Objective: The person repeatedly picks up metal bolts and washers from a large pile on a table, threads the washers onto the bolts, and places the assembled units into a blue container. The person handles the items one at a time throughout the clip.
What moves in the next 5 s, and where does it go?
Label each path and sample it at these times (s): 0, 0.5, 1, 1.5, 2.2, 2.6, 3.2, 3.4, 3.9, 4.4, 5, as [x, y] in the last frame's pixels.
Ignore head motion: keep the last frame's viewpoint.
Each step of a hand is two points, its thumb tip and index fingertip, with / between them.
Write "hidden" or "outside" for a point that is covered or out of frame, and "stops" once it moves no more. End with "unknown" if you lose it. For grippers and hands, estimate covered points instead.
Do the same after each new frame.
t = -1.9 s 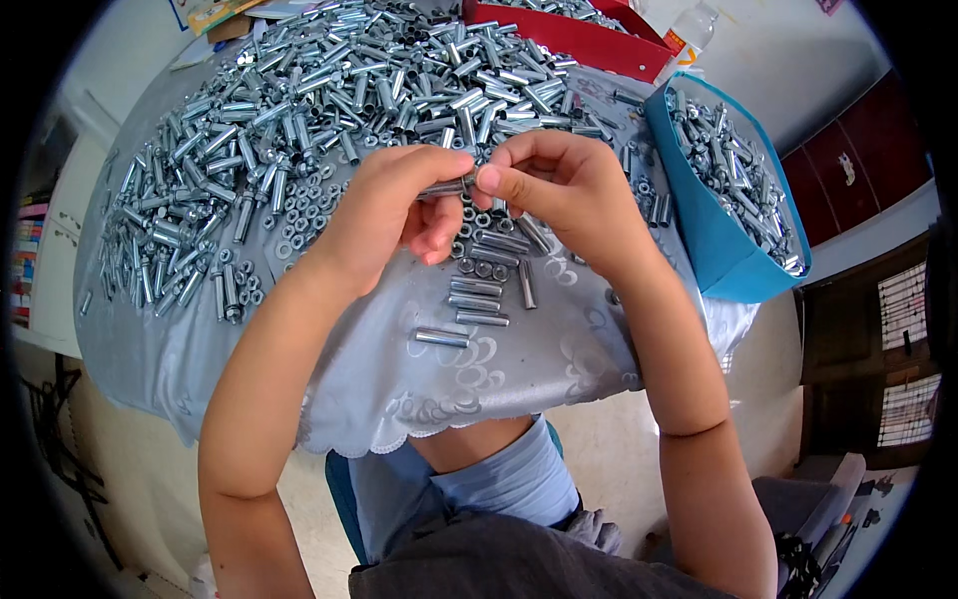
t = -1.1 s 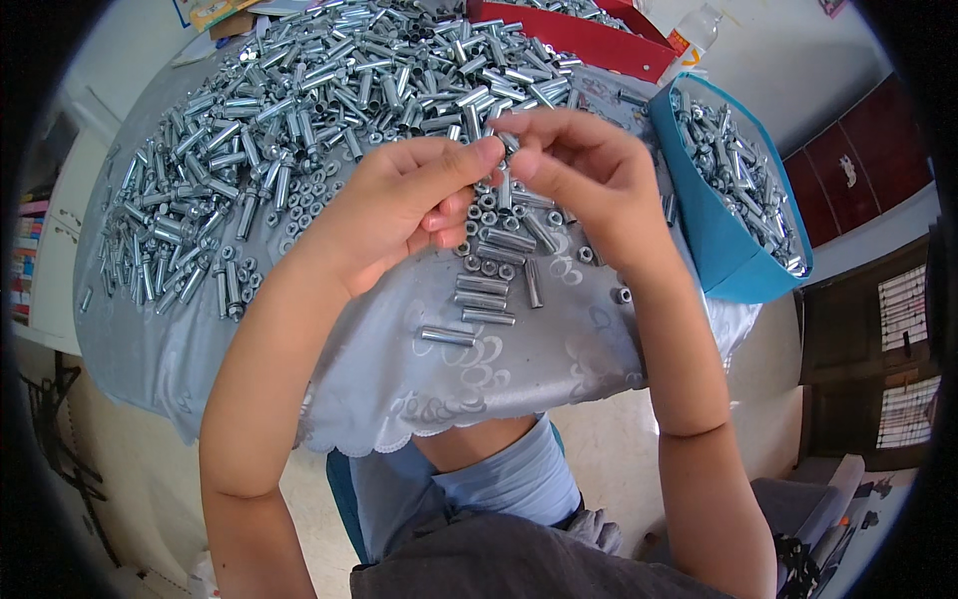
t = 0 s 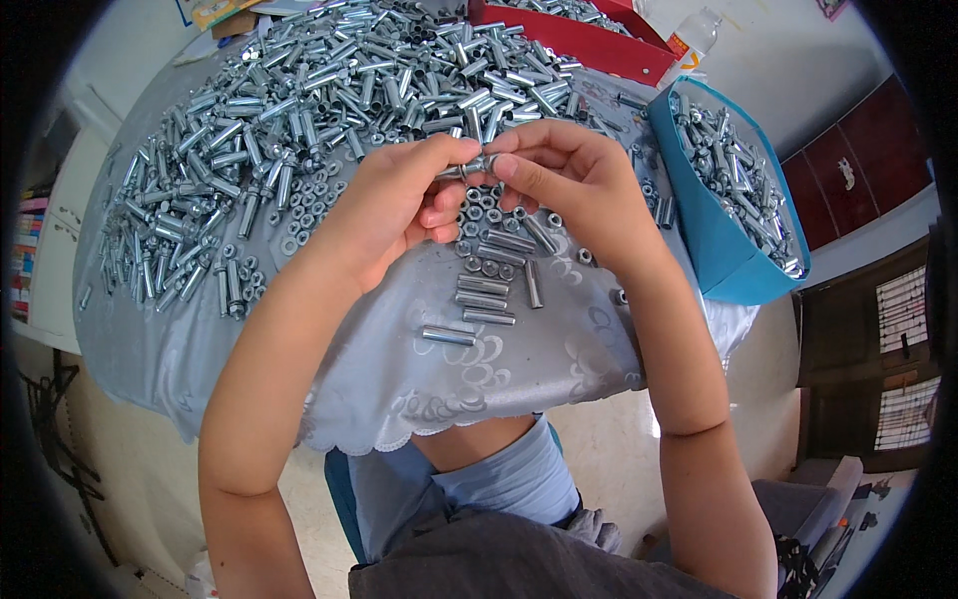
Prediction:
silver sleeve anchor bolt: [461, 171] [457, 182] [448, 207] [444, 168] [462, 180] [461, 184] [469, 190] [463, 184] [468, 183] hidden hidden
small steel washer: [481, 163] [472, 177] [459, 213] [453, 159] hidden hidden hidden hidden hidden hidden hidden
steel hex nut: [491, 163] [483, 176] [474, 219] [464, 159] [480, 177] [480, 180] [485, 190] [482, 182] [476, 180] hidden hidden
left hand: [470, 145]/[471, 181] [469, 146]/[469, 191] [461, 136]/[456, 195] [446, 130]/[443, 180] [464, 136]/[446, 194] [462, 131]/[434, 207] [471, 142]/[442, 221] [464, 135]/[444, 207] [457, 143]/[434, 207] [445, 138]/[429, 146] [460, 213]/[446, 187]
right hand: [503, 165]/[493, 153] [498, 177]/[486, 167] [489, 221]/[473, 200] [481, 190]/[467, 151] [496, 198]/[492, 159] [491, 210]/[496, 165] [492, 206]/[505, 167] [494, 223]/[503, 176] [479, 192]/[485, 231] [617, 84]/[586, 117] [623, 81]/[595, 112]

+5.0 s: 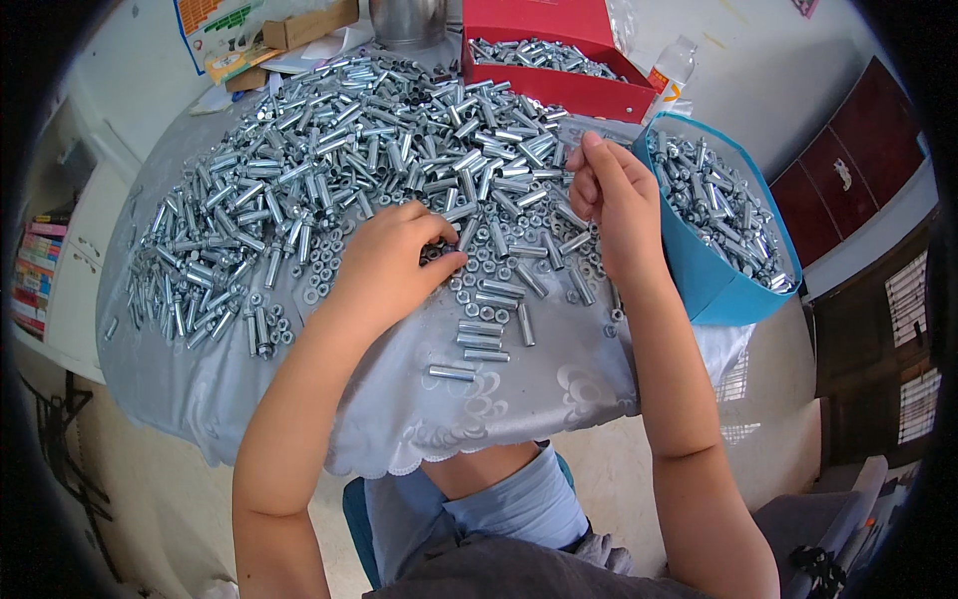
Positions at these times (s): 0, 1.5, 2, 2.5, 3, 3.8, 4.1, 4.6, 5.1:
silver metal sleeve: hidden [447, 225] [445, 234] [448, 237] [454, 244] [467, 227] [456, 223] [482, 217] [483, 236]
threaded steel bolt: hidden hidden hidden hidden hidden hidden [625, 471] [544, 124] [505, 196]
left hand: [459, 263]/[446, 241] [446, 192]/[450, 199] [448, 197]/[453, 207] [455, 202]/[459, 212] [463, 214]/[466, 217] [473, 239]/[472, 216] [464, 232]/[461, 213] [485, 237]/[479, 210] [493, 255]/[479, 217]
right hand: [592, 133]/[570, 165] [590, 172]/[599, 152] [581, 179]/[589, 165] [594, 198]/[596, 191] [606, 276]/[612, 253] [626, 277]/[616, 253] [625, 504]/[590, 443] [541, 144]/[534, 108] [519, 192]/[516, 159]

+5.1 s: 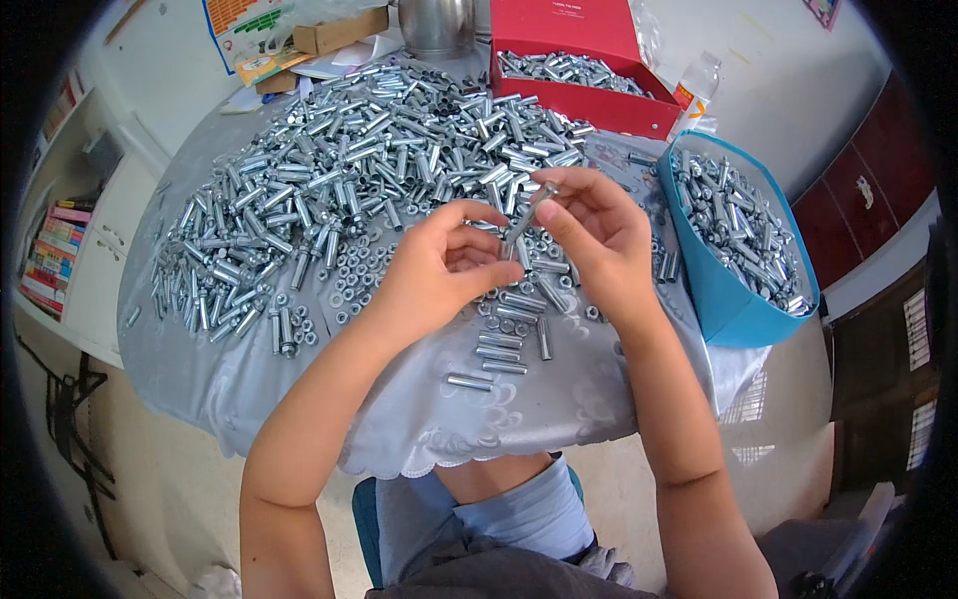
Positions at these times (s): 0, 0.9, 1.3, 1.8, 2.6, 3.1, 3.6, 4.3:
silver metal sleeve: [507, 250] [494, 238] [497, 232] [480, 225] [480, 238] [459, 226] hidden hidden
threaded steel bolt: [530, 213] [528, 207] [505, 229] [471, 200] [495, 232] [472, 220] hidden hidden
left hand: [516, 270]/[504, 232] [494, 233]/[492, 226] [496, 234]/[493, 216] [469, 201]/[474, 187] [488, 215]/[496, 246] [464, 207]/[470, 226] [476, 223]/[476, 238] unknown
right hand: [544, 210]/[541, 176] [544, 207]/[541, 179] [513, 239]/[502, 215] [497, 257]/[502, 213] [550, 197]/[552, 200] [599, 205]/[598, 196] [603, 250]/[589, 228] [602, 240]/[594, 222]

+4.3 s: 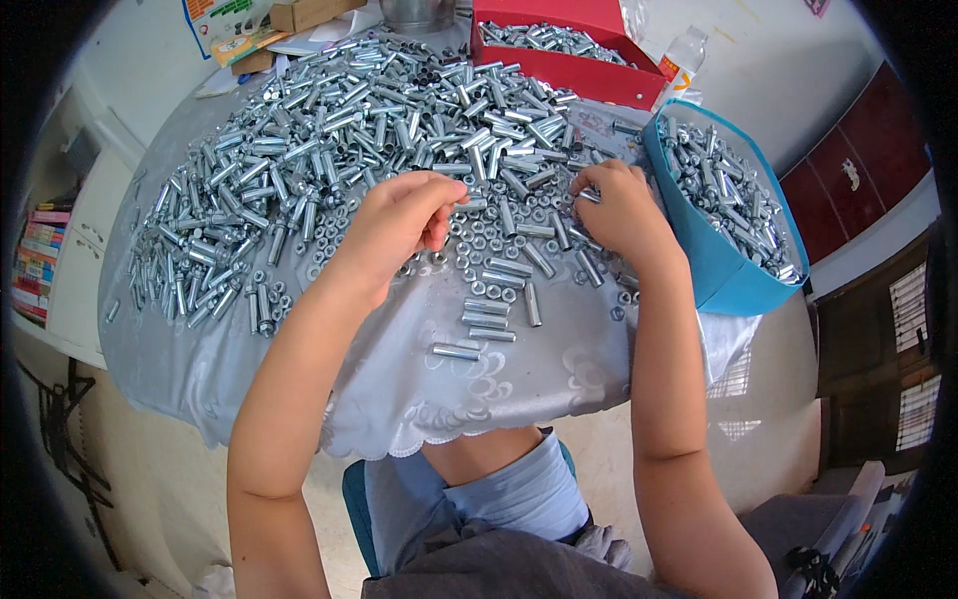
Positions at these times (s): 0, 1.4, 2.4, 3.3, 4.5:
small steel lock washer: hidden hidden hidden [590, 190] [491, 196]
right hand: [587, 206]/[578, 189] [495, 210]/[494, 201] [581, 158]/[581, 149] [565, 192]/[573, 186] [497, 197]/[491, 197]

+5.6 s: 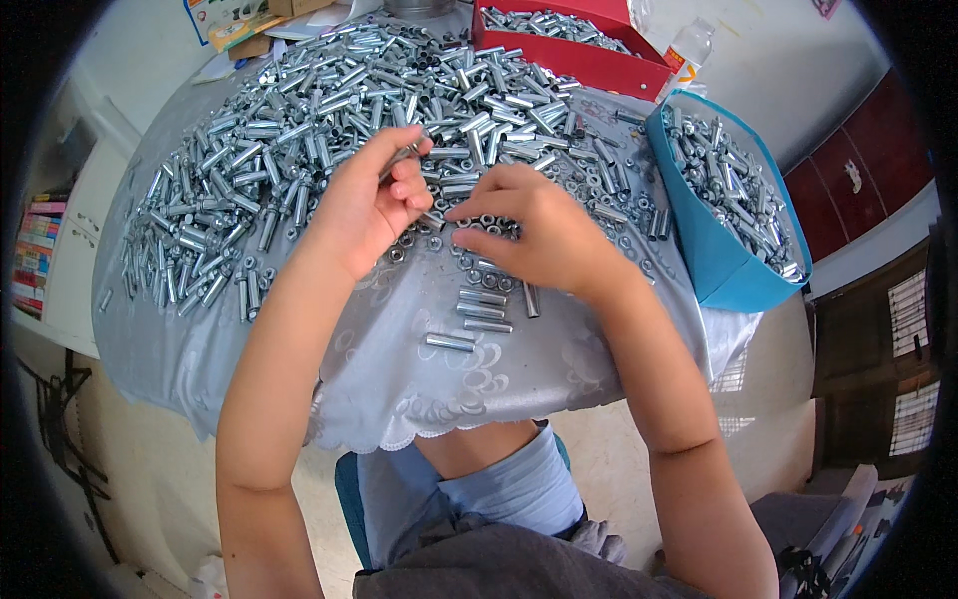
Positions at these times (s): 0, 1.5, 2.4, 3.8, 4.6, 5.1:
silver metal sleeve: [401, 156] [441, 179] [443, 183] [450, 191] [449, 194] [455, 199]
threaded steel bolt: [415, 147] [458, 171] [463, 181] [466, 190] [464, 194] [469, 198]
small steel washer: hidden [461, 169] [463, 181] [473, 190] [465, 194] [472, 198]
steel hex nut: hidden [469, 165] [475, 179] [485, 194] stops
left hand: [412, 130]/[422, 148] [447, 156]/[433, 186] [454, 151]/[455, 167] [445, 153]/[452, 158] [454, 161]/[459, 169] [461, 171]/[464, 173]
right hand: [468, 240]/[458, 210] [478, 183]/[486, 159] [483, 193]/[483, 172] [477, 210]/[484, 164] [476, 210]/[489, 197] [471, 211]/[485, 200]

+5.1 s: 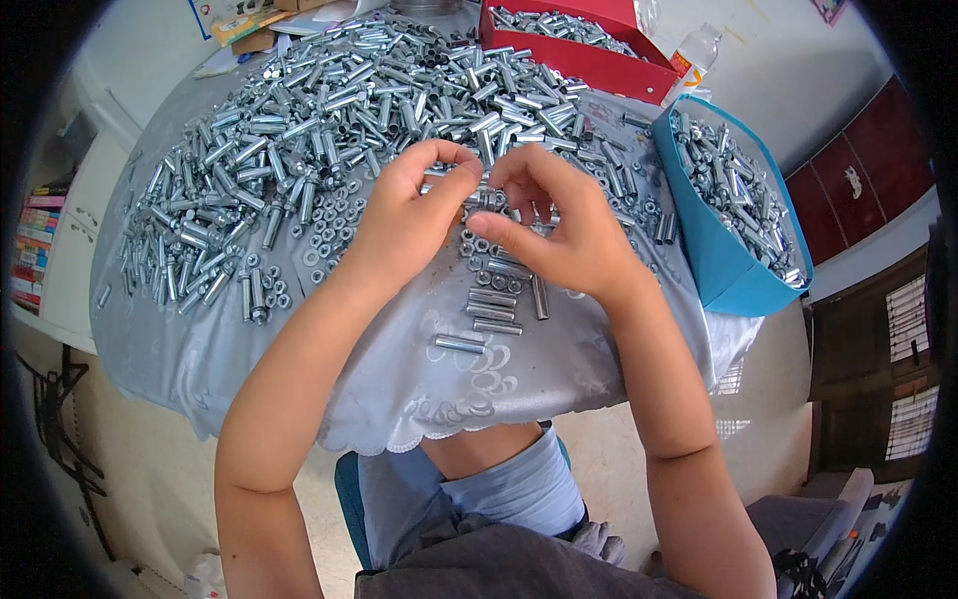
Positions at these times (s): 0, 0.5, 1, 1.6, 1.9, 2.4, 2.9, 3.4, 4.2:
silver metal sleeve: [469, 199] [472, 198] [438, 192] [439, 190] [442, 188] [500, 278] hidden hidden hidden
threaded steel bolt: [482, 199] [484, 199] [486, 200] [487, 200] [493, 223] [502, 265] hidden hidden hidden
silver metal sleeve: [517, 257] [517, 257] [517, 257] [517, 257] [517, 257] [517, 257] [517, 257] [512, 261] [500, 200]
left hand: [475, 171]/[478, 173] [479, 162]/[479, 164] [483, 172]/[483, 167] [481, 174]/[482, 168] [489, 167]/[491, 166] [511, 292]/[509, 282] [457, 163]/[415, 87] [505, 277]/[503, 253] [493, 218]/[485, 192]
right hand: [486, 212]/[499, 202] [488, 224]/[496, 199] [489, 239]/[497, 218] [484, 210]/[493, 196] [486, 197]/[484, 219] [589, 117]/[553, 141] [588, 114]/[555, 139] [612, 112]/[585, 126] [599, 166]/[600, 152]

